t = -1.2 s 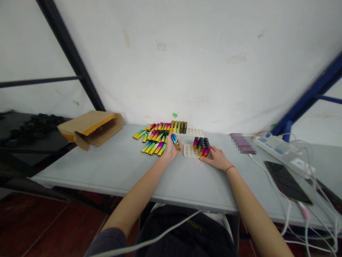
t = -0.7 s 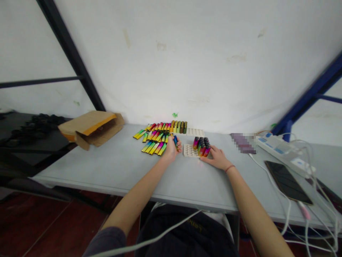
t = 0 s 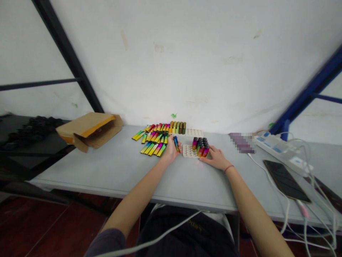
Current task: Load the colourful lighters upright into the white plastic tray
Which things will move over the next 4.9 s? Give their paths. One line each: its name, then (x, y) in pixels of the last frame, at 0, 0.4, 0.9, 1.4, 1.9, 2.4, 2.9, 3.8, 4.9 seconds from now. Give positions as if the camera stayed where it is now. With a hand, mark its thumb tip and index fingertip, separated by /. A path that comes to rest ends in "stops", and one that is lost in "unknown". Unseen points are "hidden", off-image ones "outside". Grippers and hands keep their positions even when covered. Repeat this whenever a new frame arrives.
blue iridescent lighter: (176, 143) (194, 144) stops
silver-gold iridescent lighter: hidden hidden hidden (169, 141) (178, 140) (177, 142) (177, 141) hidden (190, 146)
left hand: (175, 135)/(178, 140) (197, 143)/(196, 140) (195, 146)/(197, 142) (176, 144)/(176, 142) (181, 143)/(179, 142) (182, 140)/(177, 148) (179, 140)/(178, 146) unknown

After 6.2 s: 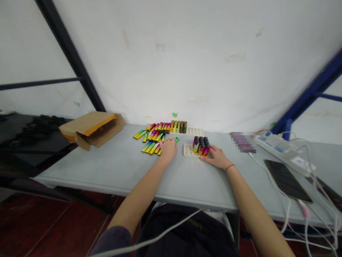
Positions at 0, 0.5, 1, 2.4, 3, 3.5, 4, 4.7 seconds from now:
green iridescent lighter: (176, 141) (177, 137) (179, 143) (196, 148) stops
green iridescent lighter: (162, 149) (162, 149) (162, 149) (162, 149) (162, 149) (165, 147) (177, 139) (173, 138)
left hand: (175, 144)/(176, 143) (181, 137)/(181, 137) (177, 137)/(179, 145) (198, 150)/(199, 147) (194, 145)/(196, 143) (167, 147)/(167, 145) (180, 136)/(177, 136) unknown

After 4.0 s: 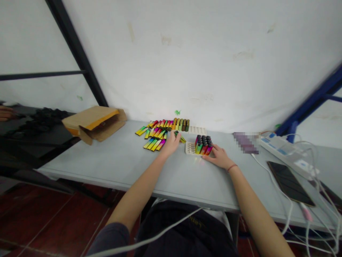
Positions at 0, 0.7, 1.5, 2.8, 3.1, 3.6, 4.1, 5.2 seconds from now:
green iridescent lighter: (179, 137) (175, 136) (170, 135) (185, 138) (189, 134) (193, 139) stops

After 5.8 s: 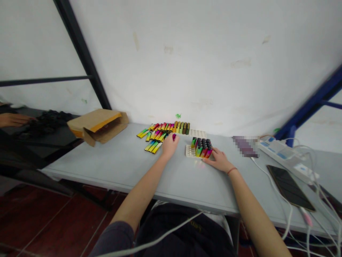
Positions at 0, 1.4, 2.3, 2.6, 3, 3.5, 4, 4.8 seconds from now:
magenta iridescent lighter: (174, 137) (177, 137) (193, 142) stops
left hand: (176, 137)/(176, 138) (180, 136)/(181, 134) (194, 144)/(197, 140) (174, 139)/(175, 133) (173, 142)/(172, 141) (180, 140)/(180, 139) (181, 139)/(179, 146) (181, 138)/(180, 145)

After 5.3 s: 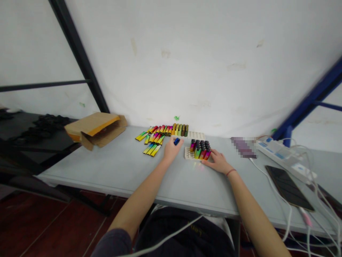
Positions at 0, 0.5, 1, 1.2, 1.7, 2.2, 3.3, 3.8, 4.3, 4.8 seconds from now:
blue iridescent lighter: (176, 141) (182, 142) (190, 146) stops
silver-gold iridescent lighter: (151, 149) (151, 149) (151, 149) (151, 149) (151, 149) (152, 148) (175, 140) (175, 143) stops
left hand: (181, 140)/(178, 141) (187, 142)/(187, 140) (195, 149)/(195, 145) (195, 148)/(193, 142) (193, 145)/(195, 143) (159, 144)/(159, 145) (180, 141)/(178, 142) (175, 136)/(175, 146) (174, 135)/(176, 145) (171, 134)/(175, 143)

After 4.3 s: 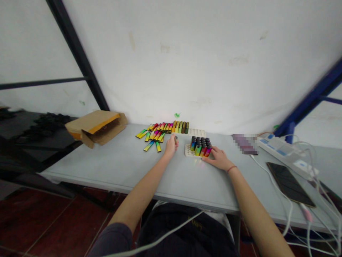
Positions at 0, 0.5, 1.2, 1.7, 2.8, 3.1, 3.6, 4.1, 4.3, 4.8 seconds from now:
silver-gold iridescent lighter: (176, 140) (173, 139) (189, 146) (192, 146) stops
green iridescent lighter: (158, 146) (158, 146) (158, 146) (158, 146) (163, 149) (168, 138) (171, 138) (166, 136) stops
left hand: (175, 132)/(176, 142) (171, 132)/(175, 140) (195, 147)/(195, 145) (193, 147)/(195, 141) (164, 153)/(163, 152) (171, 140)/(171, 138) (176, 136)/(175, 142) (170, 134)/(172, 139) stops

